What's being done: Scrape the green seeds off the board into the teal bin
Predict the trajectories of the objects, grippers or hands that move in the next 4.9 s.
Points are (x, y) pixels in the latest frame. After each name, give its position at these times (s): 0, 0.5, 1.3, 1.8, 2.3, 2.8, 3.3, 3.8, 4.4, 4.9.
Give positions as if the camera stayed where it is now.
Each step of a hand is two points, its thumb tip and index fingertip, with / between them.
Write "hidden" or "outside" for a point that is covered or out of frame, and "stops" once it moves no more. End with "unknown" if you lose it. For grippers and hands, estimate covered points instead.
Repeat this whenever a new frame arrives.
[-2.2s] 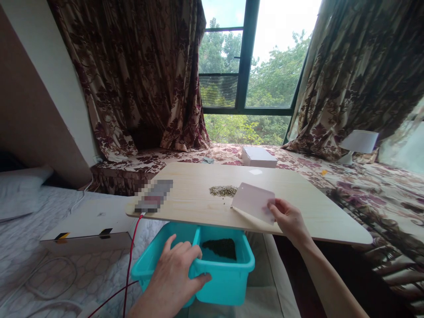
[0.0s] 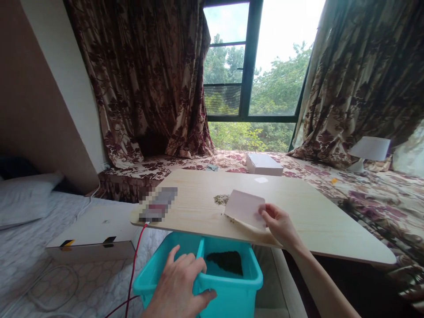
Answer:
white plastic scraper: (246, 209) (261, 219) (235, 206) (272, 203) (279, 209) (279, 210) (284, 205) (289, 208) (284, 207) (279, 208)
teal two-compartment bin: (200, 275) (198, 277) (182, 272) (206, 280) (225, 290) (225, 280) stops
left hand: (207, 290)/(204, 278) (205, 288)/(202, 279) (190, 282)/(186, 273) (217, 301)/(210, 283) outside/(227, 306) (237, 314)/(228, 293) (235, 317)/(229, 293) outside/(229, 298) outside/(228, 298) outside/(230, 299)
right hand: (260, 207)/(257, 209) (277, 220)/(275, 219) (247, 204)/(245, 206) (285, 205)/(284, 205) (295, 208)/(291, 206) (295, 211)/(291, 204) (298, 209)/(298, 202) (305, 213)/(304, 206) (301, 213)/(299, 205) (295, 212)/(293, 204)

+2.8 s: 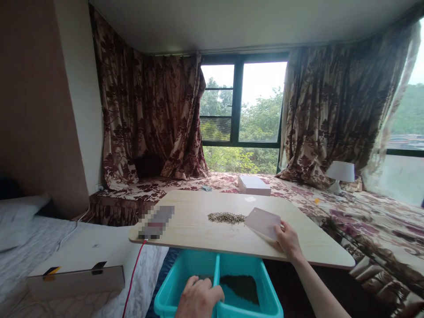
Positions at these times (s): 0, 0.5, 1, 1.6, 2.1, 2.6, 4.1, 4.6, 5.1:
white plastic scraper: (263, 223) (267, 219) (271, 222) (267, 222) (263, 223) (262, 222) (258, 225) (255, 224) (253, 225)
left hand: outside/(219, 302) outside/(220, 303) outside/(220, 307) outside/(220, 307) outside/(221, 306) outside/(222, 301) (230, 316)/(226, 298) (228, 311)/(224, 296) (226, 312)/(222, 296)
right hand: (274, 223)/(272, 219) (277, 222)/(278, 216) (283, 225)/(284, 220) (280, 225)/(279, 219) (276, 225)/(275, 219) (273, 225)/(273, 219) (271, 225)/(270, 222) (267, 224)/(265, 220) (265, 225)/(263, 221)

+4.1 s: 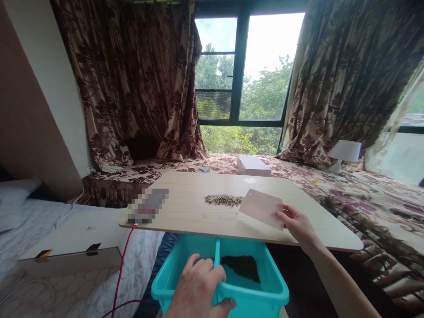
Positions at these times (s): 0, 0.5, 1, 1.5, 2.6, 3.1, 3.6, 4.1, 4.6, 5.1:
white plastic scraper: (261, 208) (257, 207) (255, 209) (257, 218) (255, 203) (253, 204) (254, 208) (253, 204) stops
teal two-compartment bin: (219, 277) (216, 277) (214, 277) (214, 277) (211, 273) (211, 273) (210, 273) (209, 277) (207, 278) (207, 273)
left hand: (229, 303)/(224, 285) (226, 298)/(222, 284) (225, 300)/(220, 284) (223, 299)/(219, 283) (218, 299)/(216, 283) (219, 296)/(216, 281) (219, 296)/(216, 280) (218, 290)/(216, 280) (216, 289)/(215, 280) (212, 289)/(213, 279)
right hand: (276, 209)/(274, 205) (272, 208)/(268, 204) (269, 210)/(267, 205) (272, 219)/(268, 214) (267, 207)/(267, 203) (265, 206)/(265, 203) (267, 210)/(266, 206) (265, 207)/(264, 203) stops

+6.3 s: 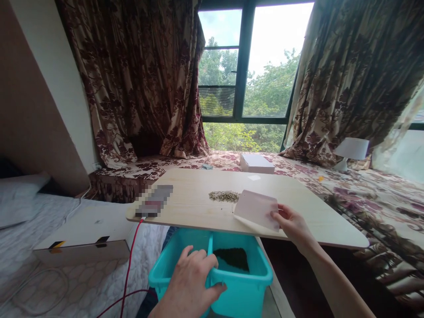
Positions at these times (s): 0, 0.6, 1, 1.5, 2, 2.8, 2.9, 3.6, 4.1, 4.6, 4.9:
white plastic scraper: (256, 209) (257, 208) (254, 208) (259, 211) (250, 209) (232, 210) (230, 218) (255, 197) (247, 201) (249, 203) (250, 205)
teal two-compartment bin: (210, 269) (209, 269) (209, 268) (209, 266) (208, 267) (197, 263) (198, 264) (209, 264) (209, 266) (209, 268) (209, 270)
left hand: (218, 284)/(216, 272) (217, 283)/(215, 273) (217, 283)/(215, 272) (216, 283)/(214, 270) (215, 282)/(213, 271) (204, 274)/(203, 265) (205, 275)/(204, 266) (215, 288)/(211, 273) stops
right hand: (270, 210)/(269, 206) (272, 210)/(270, 206) (268, 210)/(266, 206) (273, 212)/(271, 207) (264, 210)/(263, 206) (245, 211)/(243, 209) (244, 217)/(243, 215) (265, 200)/(265, 196) (259, 202)/(258, 199) (262, 205)/(261, 202) (263, 206)/(262, 202)

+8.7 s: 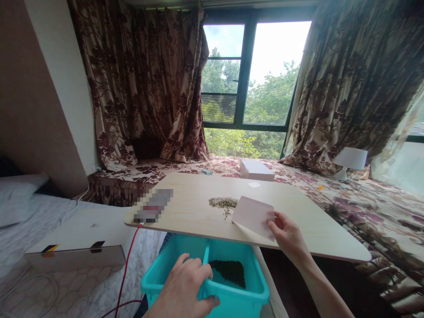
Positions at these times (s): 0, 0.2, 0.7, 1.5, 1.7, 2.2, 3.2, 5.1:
white plastic scraper: (254, 216) (249, 213) (250, 213) (248, 213) (246, 212) (252, 217) (239, 213) (245, 214)
teal two-compartment bin: (205, 277) (204, 276) (203, 276) (201, 277) (201, 275) (200, 272) (194, 274) hidden
left hand: (212, 299)/(210, 284) (208, 298)/(208, 284) (207, 298)/(207, 284) (208, 297)/(207, 283) (206, 298)/(206, 283) (206, 298)/(203, 283) (204, 295)/(200, 279) unknown
right hand: (267, 218)/(264, 212) (262, 215)/(260, 210) (261, 214)/(259, 210) (261, 213)/(259, 208) (260, 214)/(258, 210) (266, 219)/(265, 213) (254, 212)/(253, 209) (259, 213)/(257, 210)

